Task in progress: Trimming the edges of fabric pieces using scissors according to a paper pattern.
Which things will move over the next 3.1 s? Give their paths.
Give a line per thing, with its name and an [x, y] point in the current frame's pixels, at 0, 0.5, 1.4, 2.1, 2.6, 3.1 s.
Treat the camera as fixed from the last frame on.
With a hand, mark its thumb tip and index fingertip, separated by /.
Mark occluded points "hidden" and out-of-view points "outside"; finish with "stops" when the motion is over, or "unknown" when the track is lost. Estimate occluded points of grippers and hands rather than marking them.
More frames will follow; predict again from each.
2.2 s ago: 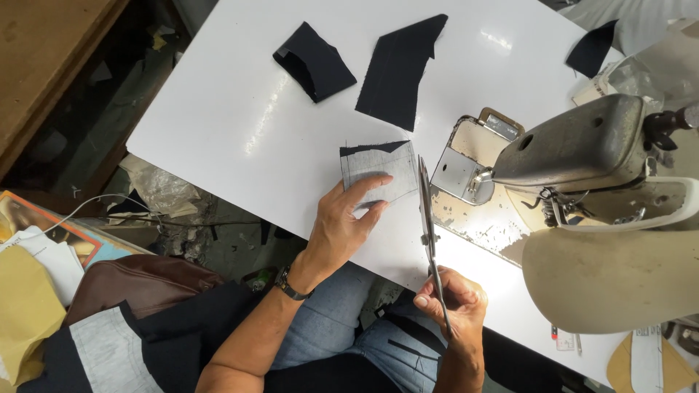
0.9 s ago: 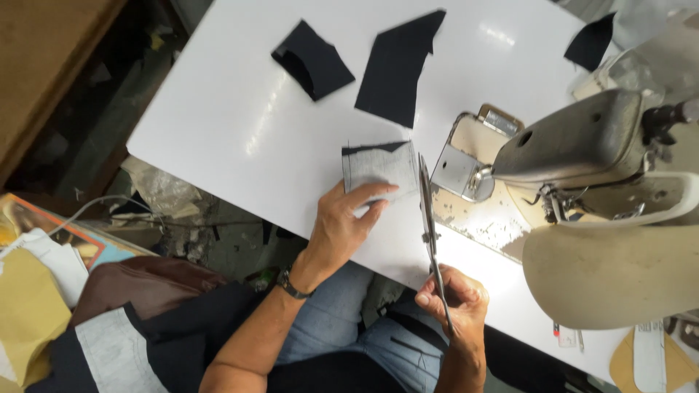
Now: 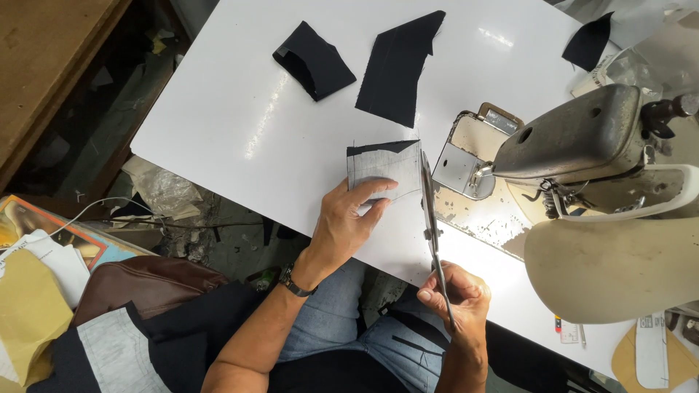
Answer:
large metal tailor's scissors: [433, 233] [432, 232] [432, 232] [433, 231] [435, 233] [433, 267]
black fabric piece with grey pattern backing: [384, 170] [385, 171] [368, 167] [384, 170] [380, 170] [366, 168]
left hand: [386, 200]/[394, 185] [385, 199]/[394, 186] [386, 198]/[385, 180] [383, 198]/[395, 189] [385, 200]/[390, 180] [385, 198]/[383, 172]
right hand: [417, 291]/[428, 293] [417, 290]/[428, 293] [418, 291]/[427, 292] [417, 290]/[427, 292] [418, 289]/[429, 295] [408, 324]/[414, 325]

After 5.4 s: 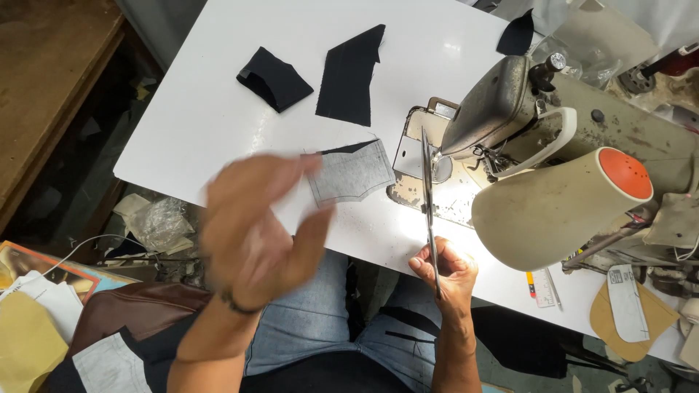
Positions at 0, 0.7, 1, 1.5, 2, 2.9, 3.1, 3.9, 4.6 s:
large metal tailor's scissors: [429, 209] [438, 210] [435, 211] [434, 206] [424, 213] [428, 216] [427, 217] [392, 278] [382, 291]
black fabric piece with grey pattern backing: [349, 171] [355, 178] [349, 178] [322, 161] [305, 127] [333, 159] [333, 159] [344, 156] [306, 184]
left hand: [327, 165]/[304, 144] [350, 194]/[321, 168] [345, 193]/[321, 172] [308, 164]/[295, 131] [325, 146]/[322, 134] [302, 317]/[291, 287] [303, 356]/[303, 319] [325, 169]/[314, 170] [341, 204]/[334, 187]
right hand: [410, 259]/[420, 263] [416, 259]/[427, 260] [413, 255]/[425, 255] [413, 254]/[423, 253] [402, 263]/[414, 261] [411, 266]/[418, 265] [412, 267]/[419, 266] [385, 333]/[386, 331] [370, 346]/[387, 357]

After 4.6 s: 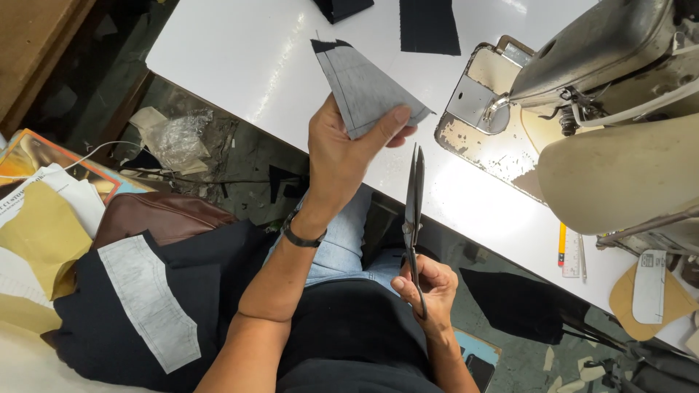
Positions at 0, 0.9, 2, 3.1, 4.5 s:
black fabric piece with grey pattern backing: [366, 90] [377, 104] [371, 116] [378, 107] [370, 115]
left hand: [403, 118]/[394, 101] [417, 140]/[402, 116] [415, 146]/[397, 126] [395, 133]/[382, 120] [397, 141]/[377, 124]

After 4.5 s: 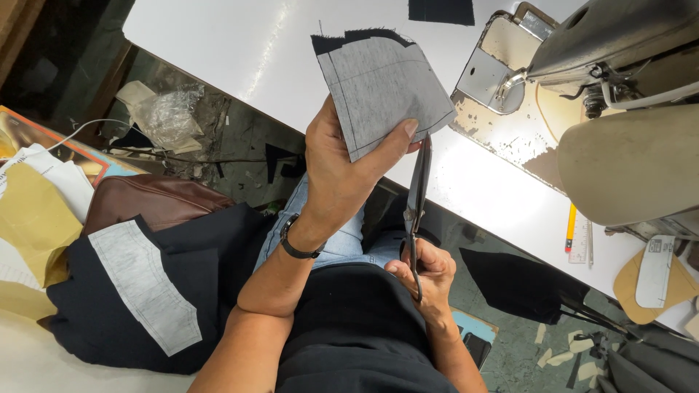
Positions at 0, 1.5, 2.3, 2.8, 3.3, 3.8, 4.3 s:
black fabric piece with grey pattern backing: [382, 93] [383, 97] [371, 96] [382, 99] [392, 101] [402, 94] [376, 98]
left hand: [413, 124]/[389, 104] [409, 130]/[391, 101] [400, 128]/[376, 100] [400, 133]/[371, 92] [402, 132]/[391, 104] [421, 127]/[420, 111] [414, 131]/[403, 119]
right hand: [386, 262]/[405, 271] [389, 266]/[407, 275] [391, 275]/[404, 277] [390, 273]/[405, 276] [386, 264]/[414, 275] [383, 258]/[418, 271] [393, 265]/[413, 273]

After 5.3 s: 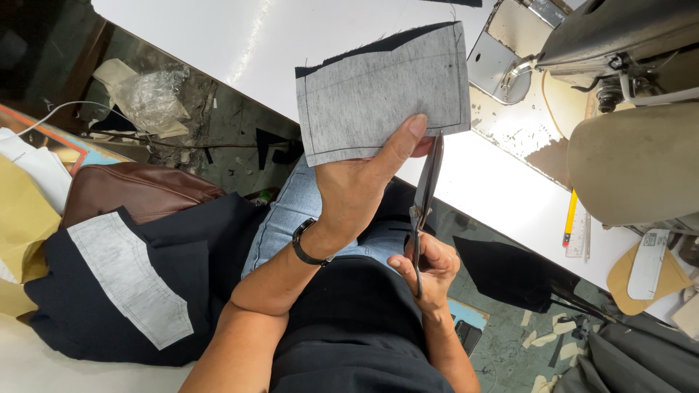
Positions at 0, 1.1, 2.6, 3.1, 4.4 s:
large metal tailor's scissors: [419, 214] [416, 213] [421, 207] [399, 206] [411, 208]
black fabric piece with grey pattern backing: [384, 94] [371, 91] [340, 91] [369, 63] [371, 95]
left hand: [420, 127]/[410, 108] [416, 123]/[410, 116] [362, 95]/[404, 96] [394, 103]/[382, 99] [408, 118]/[399, 109]
right hand: [389, 256]/[412, 269] [385, 255]/[414, 268] [391, 246]/[410, 261] [378, 250]/[396, 265] [384, 253]/[399, 264]

